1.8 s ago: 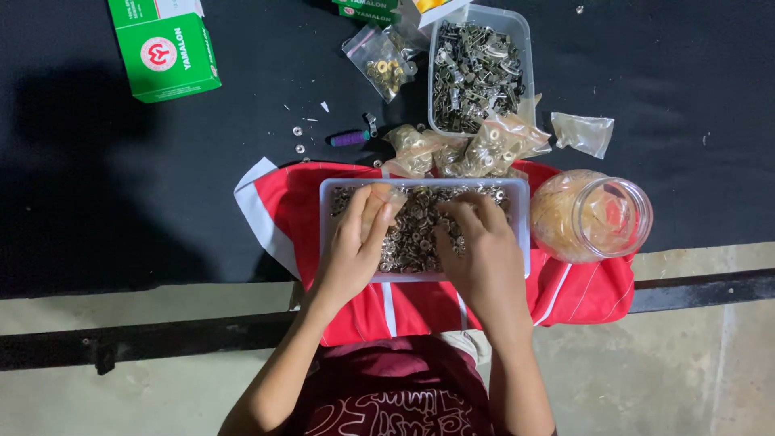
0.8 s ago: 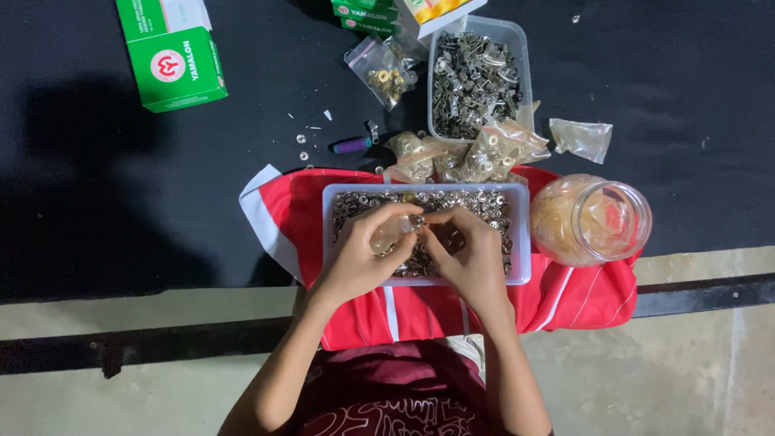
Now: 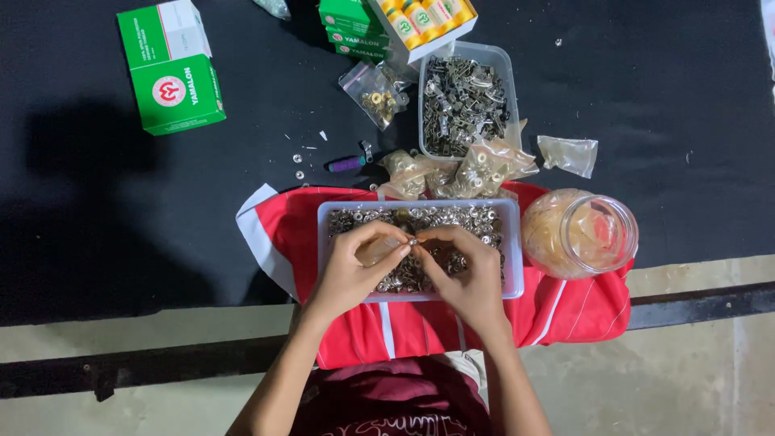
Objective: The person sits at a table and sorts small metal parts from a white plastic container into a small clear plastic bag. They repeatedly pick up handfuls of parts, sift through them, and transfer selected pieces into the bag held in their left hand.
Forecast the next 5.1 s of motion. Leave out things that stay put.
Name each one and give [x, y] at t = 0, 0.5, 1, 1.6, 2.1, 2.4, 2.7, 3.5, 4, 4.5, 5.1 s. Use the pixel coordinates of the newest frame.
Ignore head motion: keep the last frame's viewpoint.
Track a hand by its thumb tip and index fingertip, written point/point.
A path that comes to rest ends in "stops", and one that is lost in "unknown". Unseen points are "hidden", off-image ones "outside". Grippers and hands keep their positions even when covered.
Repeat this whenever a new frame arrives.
small clear plastic bag: [379, 251] [377, 251] [376, 250] [378, 252] [379, 253] [380, 252] [378, 259] [379, 250] [380, 248] [413, 234] [417, 231]
small silver metal fastener: [412, 241] [414, 246] [413, 247] [411, 246] [414, 249] [415, 250] [410, 259] [412, 245] hidden hidden hidden
left hand: [408, 250]/[411, 240] [408, 254]/[410, 243] [408, 253]/[411, 239] [409, 258]/[411, 242] [407, 257]/[412, 245] [406, 260]/[413, 250] [408, 265]/[413, 255] [408, 252]/[411, 233] [403, 254]/[402, 239] [405, 259]/[397, 232] [400, 254]/[395, 237]
right hand: [418, 250]/[418, 237] [412, 254]/[415, 241] [411, 253]/[413, 243] [408, 255]/[410, 245] [411, 258]/[413, 249] [411, 261]/[413, 249] [404, 268]/[415, 258] [415, 252]/[416, 248] [408, 263]/[406, 256] [437, 246]/[437, 243] [440, 234]/[442, 233]

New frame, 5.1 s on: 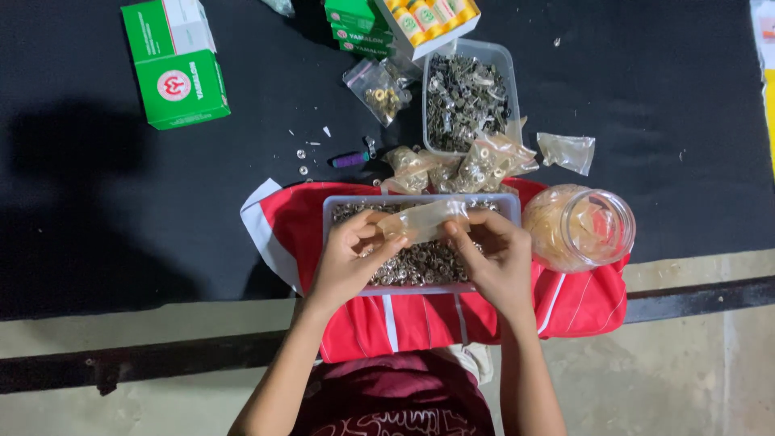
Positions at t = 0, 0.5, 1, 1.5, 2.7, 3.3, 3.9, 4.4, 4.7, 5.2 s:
small clear plastic bag: [423, 222] [431, 215] [364, 228] [383, 238] [384, 247] [377, 235] stops
left hand: [406, 244]/[401, 228] [404, 240]/[387, 195] [385, 234]/[368, 190] [411, 250]/[404, 211] [410, 253]/[411, 230] [401, 232]/[397, 213] [406, 231]/[402, 220] [399, 237]/[398, 216] [397, 233]/[398, 211] [407, 239]/[406, 215]
right hand: [446, 224]/[447, 223] [459, 221]/[460, 220] [428, 242]/[427, 233] [437, 233]/[433, 224] [424, 251]/[421, 241] [457, 221]/[454, 208] [430, 242]/[427, 221] [418, 249]/[417, 220] [411, 252]/[416, 225] [433, 233]/[430, 230]

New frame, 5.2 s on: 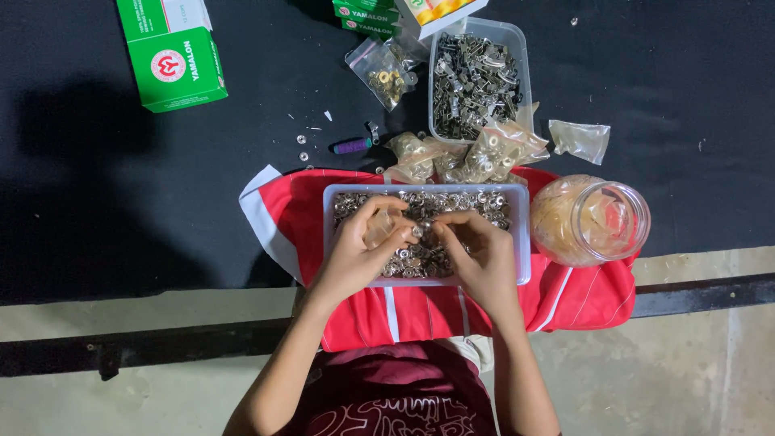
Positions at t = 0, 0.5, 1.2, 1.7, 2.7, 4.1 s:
small clear plastic bag: [383, 228] [378, 233] [375, 231] [338, 228] [350, 227] [340, 244]
left hand: [410, 233]/[409, 208] [409, 236]/[408, 214] [409, 236]/[399, 214] [318, 215]/[339, 188] [346, 232]/[360, 195] [318, 222]/[313, 215]
right hand: [437, 227]/[434, 224] [424, 242]/[424, 231] [455, 236]/[436, 218] [380, 263]/[369, 251] [428, 247]/[419, 232] [424, 236]/[415, 223]

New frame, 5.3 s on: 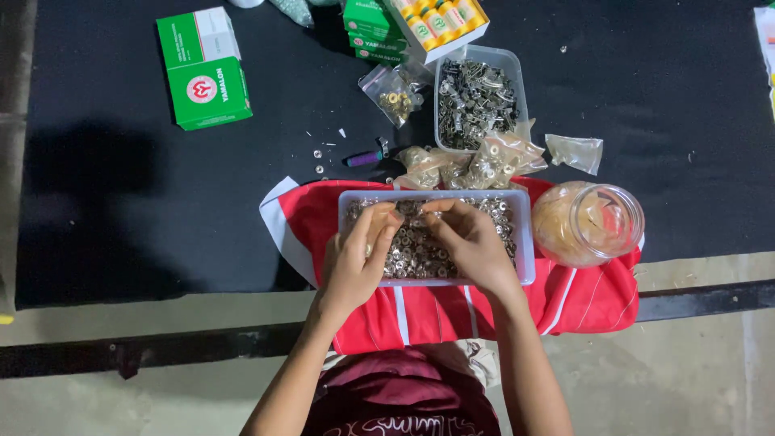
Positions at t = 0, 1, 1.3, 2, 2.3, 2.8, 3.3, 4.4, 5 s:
small clear plastic bag: [374, 236] [392, 228] [396, 226] [350, 222] [359, 204] [350, 203] [374, 206] [390, 226] [384, 223]
left hand: [390, 229]/[393, 207] [412, 228]/[410, 204] [416, 229]/[408, 200] [325, 221]/[343, 205] [338, 191]/[364, 172] [332, 177]/[363, 167] [389, 205]/[397, 177] [407, 224]/[413, 215] [402, 220]/[409, 208]
right hand: [428, 222]/[420, 208] [438, 217]/[421, 204] [434, 216]/[421, 203] [427, 244]/[419, 231] [386, 273]/[414, 242] [370, 252]/[384, 222] [420, 216]/[418, 216] [435, 238]/[414, 203] [423, 233]/[411, 210]

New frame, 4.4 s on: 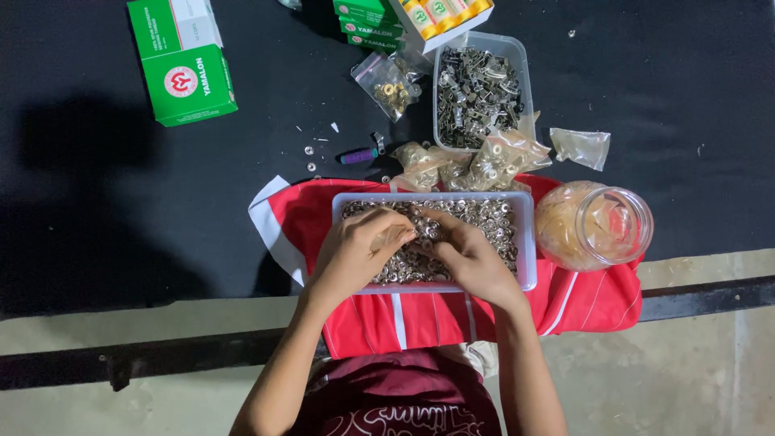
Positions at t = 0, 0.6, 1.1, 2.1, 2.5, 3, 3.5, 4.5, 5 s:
small clear plastic bag: [387, 239] [381, 236] [378, 233] [371, 233] [376, 236] [386, 235] [389, 234] [352, 203] [380, 211]
left hand: [406, 236]/[412, 227] [401, 232]/[408, 220] [395, 229]/[407, 213] [401, 227]/[406, 218] [409, 238]/[409, 225] [396, 250]/[402, 216] [413, 230]/[415, 225] [357, 198]/[379, 198] [402, 221]/[392, 192]
right hand: [434, 248]/[412, 211] [423, 244]/[410, 220] [456, 239]/[433, 225] [418, 237]/[421, 215] [426, 231]/[426, 219] [397, 259]/[388, 238] [473, 249]/[485, 224] [363, 281]/[360, 255] [476, 241]/[473, 222]

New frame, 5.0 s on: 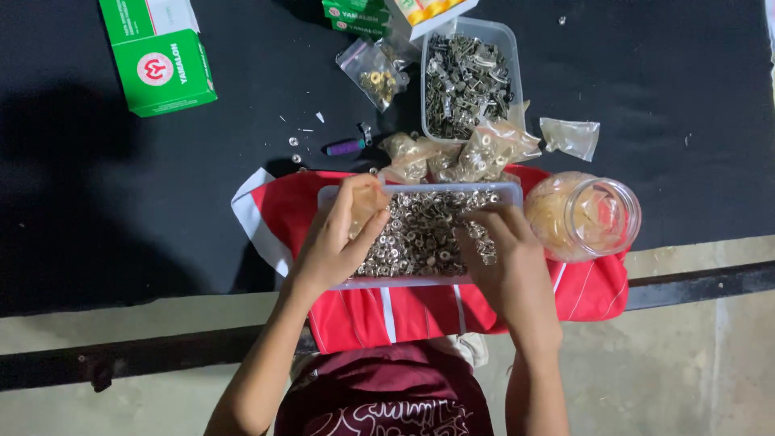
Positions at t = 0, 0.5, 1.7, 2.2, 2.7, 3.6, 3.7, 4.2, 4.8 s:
small clear plastic bag: [364, 206] [364, 206] [382, 218] [379, 223] [353, 207] [375, 223] stops
left hand: [387, 217]/[377, 187] [377, 207]/[371, 180] [397, 233]/[393, 192] [394, 235]/[396, 195] [366, 206]/[367, 173] [395, 232]/[394, 198] [396, 233]/[397, 201] [401, 240]/[395, 210] [398, 227]/[387, 209]
right hand: [463, 236]/[460, 216] [422, 243]/[399, 219] [416, 224]/[415, 204] [404, 248]/[410, 206] [423, 238]/[412, 221] [408, 228]/[409, 219] [408, 229]/[406, 223] [415, 225]/[409, 220] [450, 223]/[452, 207]

